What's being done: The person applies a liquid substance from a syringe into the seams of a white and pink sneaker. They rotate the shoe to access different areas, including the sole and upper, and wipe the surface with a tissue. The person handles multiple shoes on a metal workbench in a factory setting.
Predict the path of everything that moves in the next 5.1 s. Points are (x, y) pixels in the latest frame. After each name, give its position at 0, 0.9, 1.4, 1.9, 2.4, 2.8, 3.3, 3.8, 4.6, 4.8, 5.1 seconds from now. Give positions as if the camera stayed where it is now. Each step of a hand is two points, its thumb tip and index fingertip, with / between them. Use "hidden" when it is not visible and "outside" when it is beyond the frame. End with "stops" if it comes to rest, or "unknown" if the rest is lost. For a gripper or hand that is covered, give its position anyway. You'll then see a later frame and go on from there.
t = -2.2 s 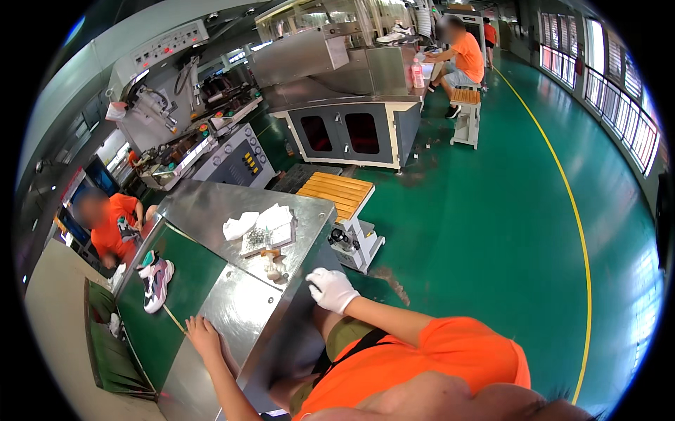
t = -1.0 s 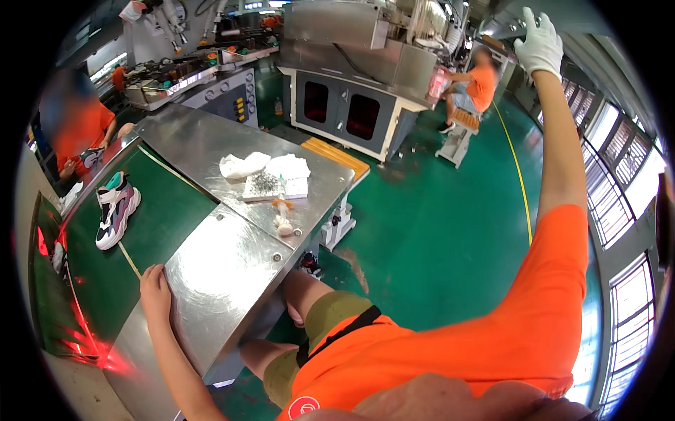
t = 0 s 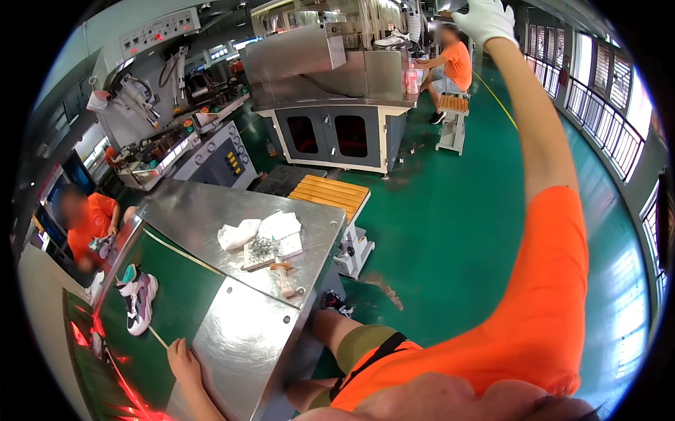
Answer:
syringe with orange flange: (282, 275) (282, 275) (282, 275) (282, 275) (282, 275) (282, 275) (282, 275) (282, 275) (277, 240) (284, 250) (291, 250)
left hand: (185, 351)/(183, 339) (193, 349)/(192, 339) (195, 348)/(193, 339) (195, 347)/(194, 338) (194, 348)/(193, 339) (194, 347)/(193, 338) (196, 347)/(196, 340) (198, 346)/(197, 338) (227, 306)/(228, 297) (233, 248)/(231, 236) (236, 246)/(233, 245)
right hand: (460, 19)/outside (226, 365)/(211, 344) (225, 364)/(213, 344) (226, 362)/(214, 343) (226, 364)/(214, 344) (226, 364)/(213, 344) (233, 360)/(219, 345) (294, 250)/(278, 250) (283, 245)/(276, 233) (287, 260)/(278, 240) (294, 258)/(282, 243)

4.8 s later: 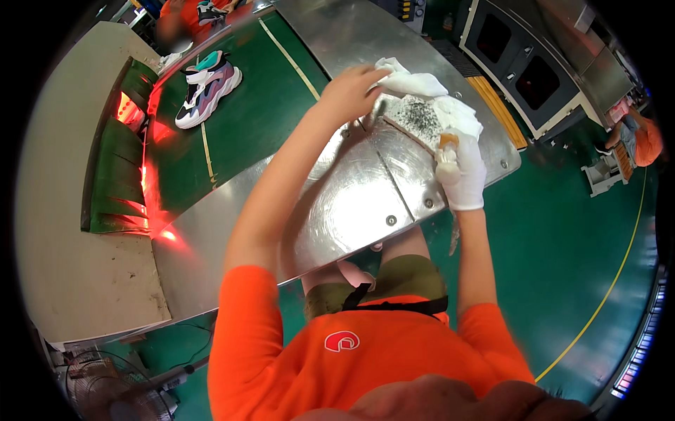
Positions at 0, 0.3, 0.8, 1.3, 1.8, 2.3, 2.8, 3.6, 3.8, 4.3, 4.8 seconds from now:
syringe with orange flange: (448, 147) (456, 155) (451, 154) (426, 151) (426, 172) (425, 170) (407, 149) (407, 143) (405, 144) (401, 150) (393, 154)
crumpled white tissue: (409, 81) (390, 83) (385, 126) (359, 189) (362, 192) (359, 194) (341, 190) (347, 186) (344, 186) (347, 188) (333, 193)
left hand: (381, 92)/(387, 77) (379, 89)/(377, 85) (376, 142)/(384, 132) (344, 199)/(352, 187) (348, 213)/(359, 198) (347, 216)/(356, 201) (337, 213)/(347, 199) (332, 200)/(342, 190) (330, 201)/(340, 192) (330, 204)/(343, 186) (282, 197)/(288, 179)
right hand: (437, 157)/(447, 129) (447, 161)/(450, 136) (446, 156)/(442, 137) (416, 159)/(416, 132) (413, 182)/(430, 145) (416, 178)/(422, 146) (388, 166)/(404, 138) (395, 144)/(407, 130) (393, 145)/(405, 129) (396, 153)/(402, 132) (402, 151)/(399, 134)

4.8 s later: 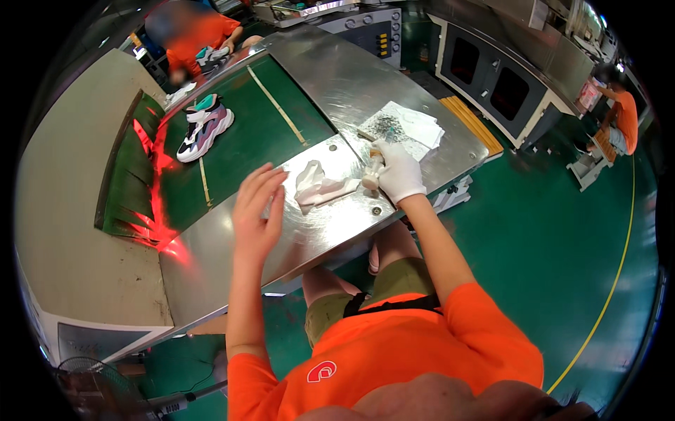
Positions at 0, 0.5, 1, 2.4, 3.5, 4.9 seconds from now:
syringe with orange flange: (373, 163) (382, 158) (389, 151) (372, 161) (347, 154) (379, 167)
crumpled white tissue: (322, 186) (341, 162) (315, 152) (338, 164) (310, 162) (358, 146)
left hand: (281, 192)/(286, 176) (352, 175)/(349, 162) (312, 151)/(321, 140) (325, 172)/(325, 160) (305, 155)/(316, 156) (350, 158)/(346, 134)
right hand: (380, 161)/(377, 148) (375, 169)/(379, 147) (384, 155)/(387, 140) (361, 177)/(370, 144) (336, 174)/(329, 151) (361, 166)/(364, 144)

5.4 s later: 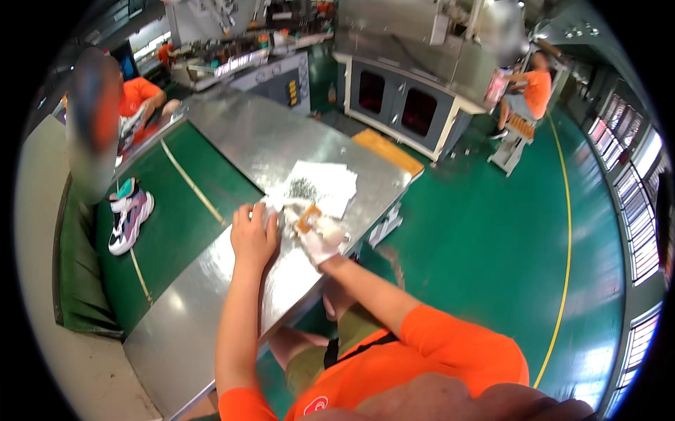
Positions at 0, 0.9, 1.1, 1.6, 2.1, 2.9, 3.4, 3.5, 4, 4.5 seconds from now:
syringe with orange flange: (313, 221) (329, 208) (329, 210) (325, 211) (324, 211) (298, 232) stops
crumpled white tissue: (276, 207) (294, 209) (295, 210) (298, 214) (295, 216) (288, 211) stops
left hand: (273, 214)/(264, 203) (292, 223)/(292, 214) (291, 224)/(294, 215) (282, 218)/(281, 205) (261, 213)/(257, 212) (264, 212)/(261, 213) (263, 214)/(260, 213) (263, 214)/(260, 212) (260, 215)/(256, 212) (410, 344)/(408, 332)
right hand: (288, 218)/(288, 204) (311, 206)/(308, 189) (311, 210)/(310, 190) (311, 214)/(304, 198) (320, 209)/(314, 193) (324, 215)/(303, 199) (324, 215)/(309, 201) (323, 215)/(310, 203) (386, 272)/(385, 269) (427, 349)/(421, 347)

